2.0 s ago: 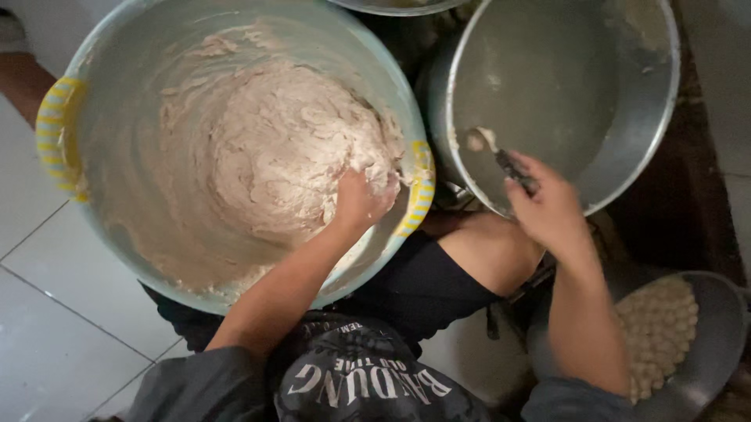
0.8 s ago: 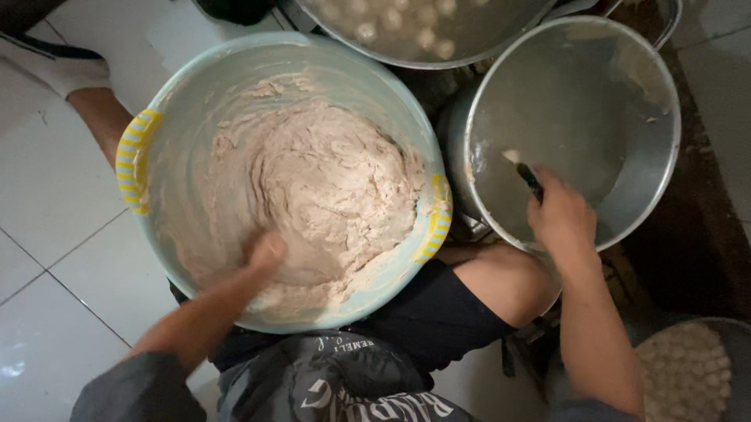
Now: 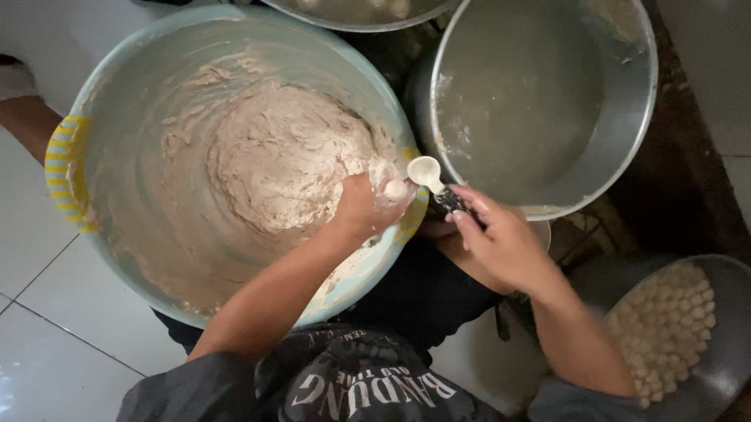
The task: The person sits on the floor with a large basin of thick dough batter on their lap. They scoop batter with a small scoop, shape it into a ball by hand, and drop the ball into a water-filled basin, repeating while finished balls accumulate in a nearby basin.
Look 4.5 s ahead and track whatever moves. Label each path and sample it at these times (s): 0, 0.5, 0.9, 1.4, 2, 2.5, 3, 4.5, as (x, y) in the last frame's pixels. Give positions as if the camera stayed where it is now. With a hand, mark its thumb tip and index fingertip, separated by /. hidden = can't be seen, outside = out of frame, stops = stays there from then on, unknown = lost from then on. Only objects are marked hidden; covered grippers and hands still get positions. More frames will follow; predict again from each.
small white scoop with black handle: (440, 191) (479, 164) (454, 186) (459, 184) (436, 193) (448, 185) (511, 128) (431, 197)
mass of pale thick dough batter: (293, 158) (293, 161) (297, 157) (294, 156) (291, 155) (302, 181) (293, 155) (291, 160)
left hand: (409, 190)/(394, 184) (396, 186)/(371, 184) (411, 187)/(402, 186) (400, 181)/(376, 186) (416, 190)/(409, 183) (340, 133)/(312, 133) (403, 180)/(385, 174) (417, 188)/(407, 178)
right hand: (458, 221)/(453, 190) (487, 191)/(489, 158) (471, 215)/(466, 186) (472, 214)/(466, 183) (453, 220)/(449, 186) (468, 210)/(454, 187) (515, 150)/(521, 133) (451, 221)/(436, 197)

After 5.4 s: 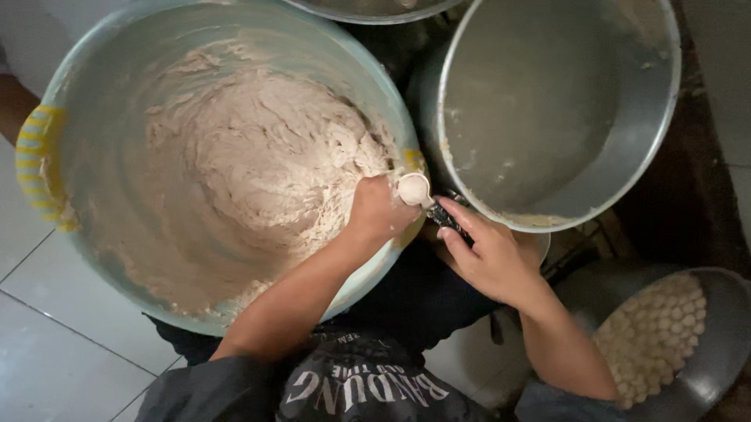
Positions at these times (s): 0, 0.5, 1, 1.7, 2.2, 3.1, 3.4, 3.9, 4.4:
small white scoop with black handle: (431, 205) (491, 146) (497, 165) (482, 167) (434, 204) (444, 201) (423, 216) (484, 139) (468, 184)
mass of pale thick dough batter: (282, 156) (290, 167) (282, 162) (282, 163) (283, 159) (284, 160) (281, 158) (291, 170) (282, 161)
left hand: (417, 201)/(411, 195) (353, 129)/(316, 127) (419, 175)/(398, 181) (396, 171)/(385, 165) (420, 199)/(415, 190) (418, 198)/(410, 189) (399, 208)/(386, 200) (307, 197)/(281, 183) (421, 181)/(402, 181)
right hand: (445, 232)/(441, 199) (497, 179)/(502, 149) (507, 189)/(505, 173) (493, 192)/(496, 159) (456, 236)/(449, 201) (462, 233)/(460, 199) (442, 235)/(426, 208) (495, 169)/(494, 138) (490, 206)/(477, 188)

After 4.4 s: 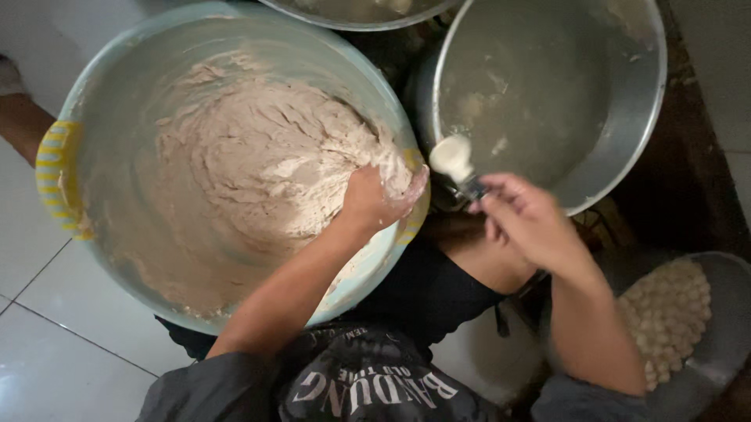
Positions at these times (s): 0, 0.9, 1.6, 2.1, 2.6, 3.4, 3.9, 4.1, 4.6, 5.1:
small white scoop with black handle: (466, 179) (496, 154) (472, 172) (446, 195) (453, 182) (452, 187) (459, 181) (484, 157) (433, 202) (499, 155)
left hand: (421, 179)/(402, 179) (406, 174)/(397, 175) (399, 183)/(376, 189) (416, 190)/(405, 190) (373, 157)/(339, 162) (420, 180)/(406, 174) (392, 177)/(379, 171) (399, 171)/(394, 166) (414, 196)/(405, 190) (400, 182)/(396, 177)
right hand: (488, 200)/(475, 183) (505, 179)/(504, 152) (485, 202)/(479, 171) (466, 227)/(458, 193) (471, 204)/(455, 182) (473, 216)/(462, 191) (479, 208)/(468, 179) (501, 183)/(501, 155) (452, 227)/(437, 201) (508, 173)/(507, 141)

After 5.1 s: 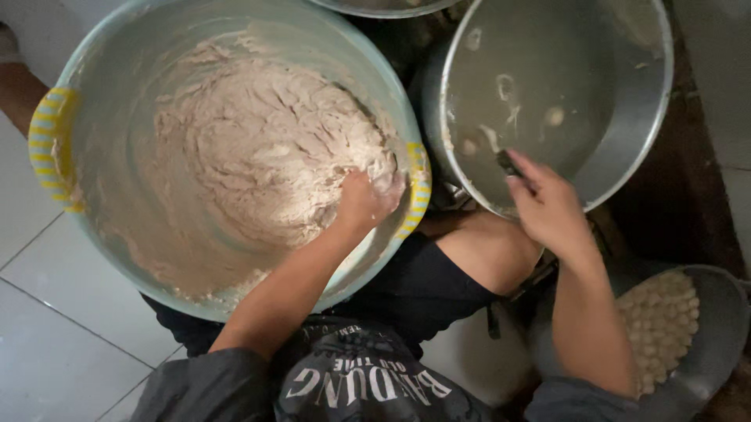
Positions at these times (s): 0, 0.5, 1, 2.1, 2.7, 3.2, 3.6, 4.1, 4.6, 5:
small white scoop with black handle: (502, 157) (425, 207) (517, 137) (404, 189) (501, 128) (420, 193) (478, 154) (515, 144) (442, 188) (456, 182)
mass of pale thick dough batter: (285, 152) (285, 150) (293, 165) (298, 162) (293, 161) (289, 156) (294, 157) (295, 161) (290, 153) (290, 155)
left hand: (401, 179)/(397, 174) (406, 207)/(399, 199) (284, 79)/(262, 80) (280, 244)/(277, 244) (390, 158)/(375, 159) (399, 181)/(392, 175) (393, 164)/(378, 162) (374, 149)/(354, 144) (417, 184)/(401, 184) (397, 166)/(382, 168)
right hand: (510, 176)/(511, 144) (441, 231)/(429, 201) (519, 163)/(524, 130) (396, 204)/(404, 181) (500, 164)/(506, 141) (434, 217)/(427, 190) (490, 176)/(491, 143) (524, 166)/(528, 146) (464, 220)/(461, 192) (473, 213)/(468, 181)

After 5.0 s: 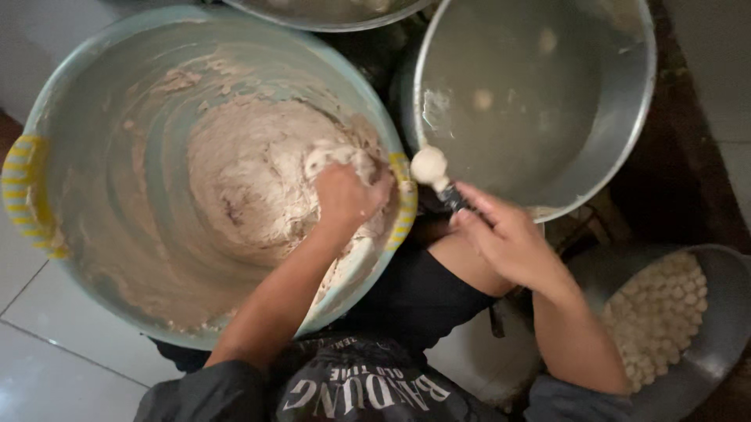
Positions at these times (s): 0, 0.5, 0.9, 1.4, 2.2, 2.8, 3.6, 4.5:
small white scoop with black handle: (446, 189) (441, 193) (447, 187) (528, 133) (492, 132) (417, 207) (429, 201) (429, 201)
mass of pale thick dough batter: (279, 176) (276, 176) (289, 182) (299, 189) (285, 176) (276, 172) stops
left hand: (388, 176)/(373, 180) (408, 184)/(393, 189) (345, 186)/(324, 188) (314, 74)/(305, 77) (355, 187)/(350, 173) (399, 202)/(390, 194) (406, 200)/(392, 192) (404, 197)/(388, 192)
right hand: (466, 219)/(458, 186) (461, 218)/(455, 183) (465, 212)/(457, 180) (532, 159)/(536, 132) (505, 160)/(508, 132) (436, 233)/(431, 203) (449, 231)/(446, 194) (449, 234)/(445, 195)

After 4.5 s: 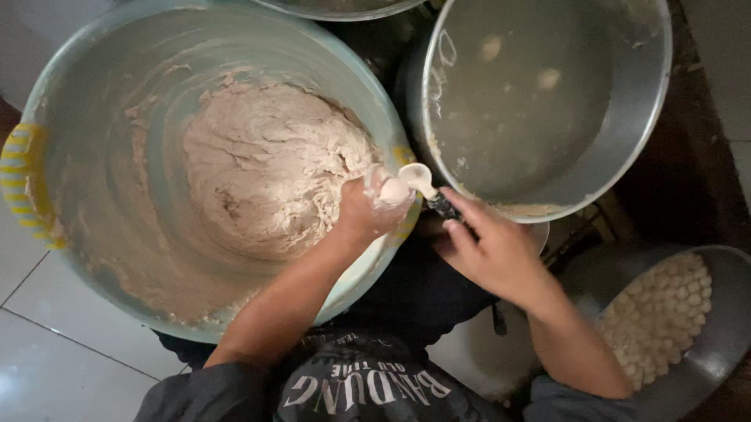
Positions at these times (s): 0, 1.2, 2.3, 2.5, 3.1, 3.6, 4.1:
small white scoop with black handle: (434, 197) (523, 121) (493, 149) (435, 197) (481, 154) (421, 198) (499, 122)
mass of pale thick dough batter: (276, 168) (291, 167) (292, 164) (290, 166) (285, 162) (280, 162) (295, 173)
left hand: (408, 192)/(392, 186) (392, 210)/(388, 193) (394, 175)/(378, 176) (410, 194)/(394, 188) (387, 171)/(373, 167) (406, 196)/(399, 182) (263, 105)/(234, 114)
right hand: (454, 230)/(450, 191) (521, 153)/(535, 132) (503, 178)/(506, 149) (456, 225)/(451, 192) (494, 181)/(497, 149) (440, 225)/(433, 194) (500, 153)/(504, 127)

